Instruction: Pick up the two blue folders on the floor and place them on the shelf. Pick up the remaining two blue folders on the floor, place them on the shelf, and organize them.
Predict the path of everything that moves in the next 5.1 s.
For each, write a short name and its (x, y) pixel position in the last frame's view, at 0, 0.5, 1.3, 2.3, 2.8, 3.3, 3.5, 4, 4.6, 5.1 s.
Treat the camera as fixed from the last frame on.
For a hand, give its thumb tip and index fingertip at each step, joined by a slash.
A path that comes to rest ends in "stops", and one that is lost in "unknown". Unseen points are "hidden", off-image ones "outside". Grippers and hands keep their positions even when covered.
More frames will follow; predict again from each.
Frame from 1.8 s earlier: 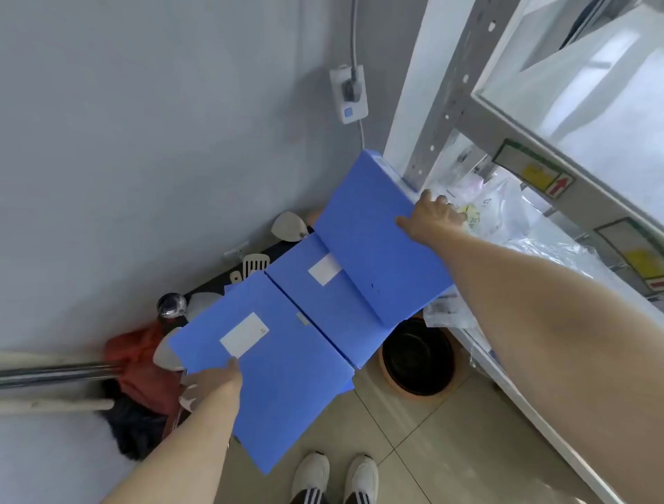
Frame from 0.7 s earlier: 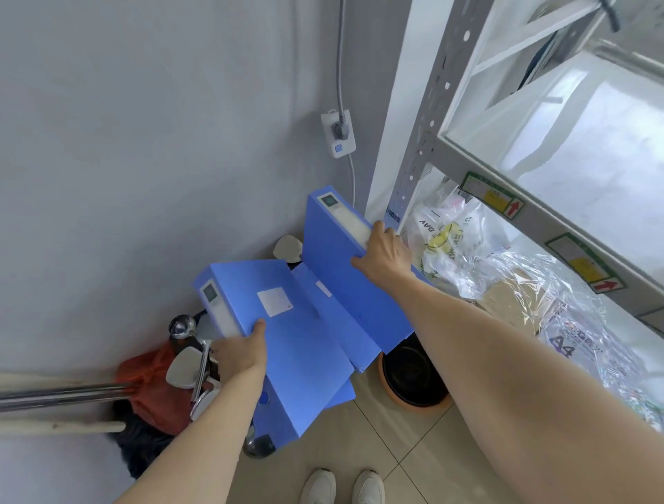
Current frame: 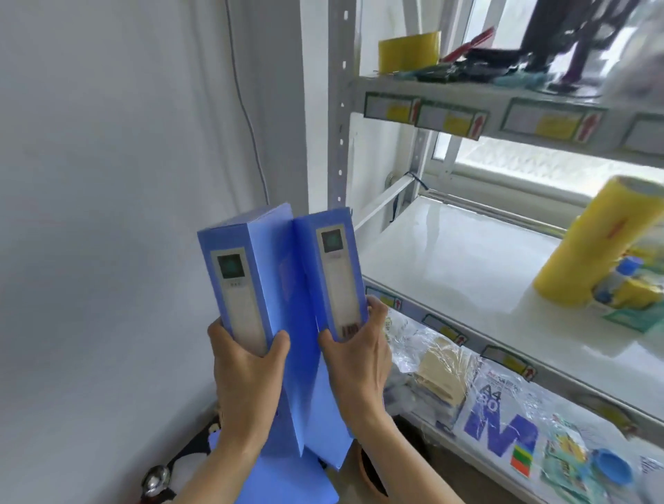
blue box folder with green spine logo: (268, 312) (401, 229) (417, 190) stops
blue box folder with green spine logo: (332, 296) (488, 216) (465, 179) (473, 183) stops
thin blue folder with red spine logo: (282, 473) (282, 473) (282, 473) (282, 473) (282, 473) (251, 465) (253, 466) (263, 459) (254, 408) (277, 376)
blue box folder with green spine logo: (330, 426) (330, 426) (330, 426) (330, 426) (330, 426) (330, 426) (330, 426) (314, 388) (308, 365) (340, 333)
left hand: (279, 331)/(248, 321) (411, 288)/(375, 258) (420, 218)/(397, 198) (376, 236)/(360, 223) (243, 442)/(228, 444) (246, 494)/(220, 498) (253, 478)/(227, 493) (261, 469)/(239, 489) (265, 409)/(254, 414) (283, 380)/(270, 374)
right hand: (325, 330)/(359, 299) (411, 288)/(470, 273) (416, 223)/(453, 213) (411, 280)/(429, 272) (309, 430)/(313, 392) (325, 458)/(294, 432) (329, 454)/(295, 431) (325, 442)/(304, 413) (321, 393)/(332, 369) (348, 389)/(380, 365)

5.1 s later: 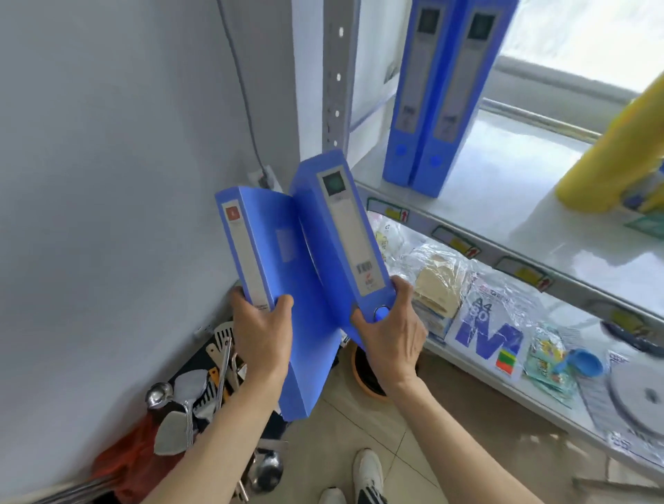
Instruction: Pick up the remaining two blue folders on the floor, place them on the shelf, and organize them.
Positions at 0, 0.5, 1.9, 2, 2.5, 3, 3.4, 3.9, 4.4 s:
blue box folder with green spine logo: (417, 88) (417, 88) (417, 88) (417, 88) (417, 88) (417, 88) (417, 88) (391, 111) (419, 118)
blue box folder with green spine logo: (462, 96) (462, 96) (462, 96) (462, 96) (462, 96) (462, 96) (462, 96) (462, 96) (456, 133)
thin blue folder with red spine logo: (280, 291) (478, 211) (512, 116) (510, 118) (506, 113) (507, 115) (509, 122) stops
blue box folder with green spine logo: (344, 247) (579, 239) (536, 149) (534, 151) (518, 146) (523, 148) (525, 150) (538, 146) (540, 142)
left hand: (282, 299)/(266, 293) (473, 284)/(454, 252) (508, 182)/(477, 148) (503, 185)/(479, 158) (504, 176)/(485, 154) (500, 179)/(480, 157) (453, 172)/(434, 166) (430, 148)/(424, 121) (441, 153)/(424, 127)
right hand: (354, 307)/(390, 280) (537, 342)/(616, 329) (495, 184)/(538, 179) (495, 187)/(533, 181) (485, 189)/(517, 177) (485, 202)/(517, 181) (479, 205)/(529, 183) (477, 199)/(511, 176) (470, 192)/(494, 174)

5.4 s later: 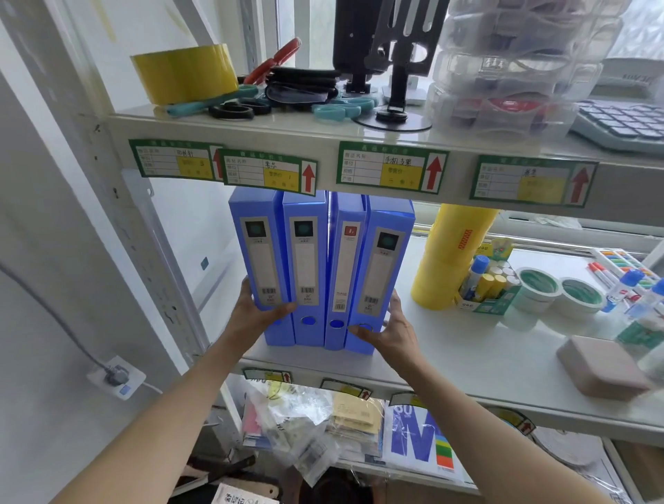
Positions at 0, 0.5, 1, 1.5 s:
left hand: (294, 305)/(271, 273) (284, 258)/(267, 231) (287, 254)/(273, 227) (267, 277)/(231, 257)
right hand: (345, 325)/(384, 284) (351, 309)/(387, 266) (353, 307)/(384, 267) (371, 303)/(412, 271)

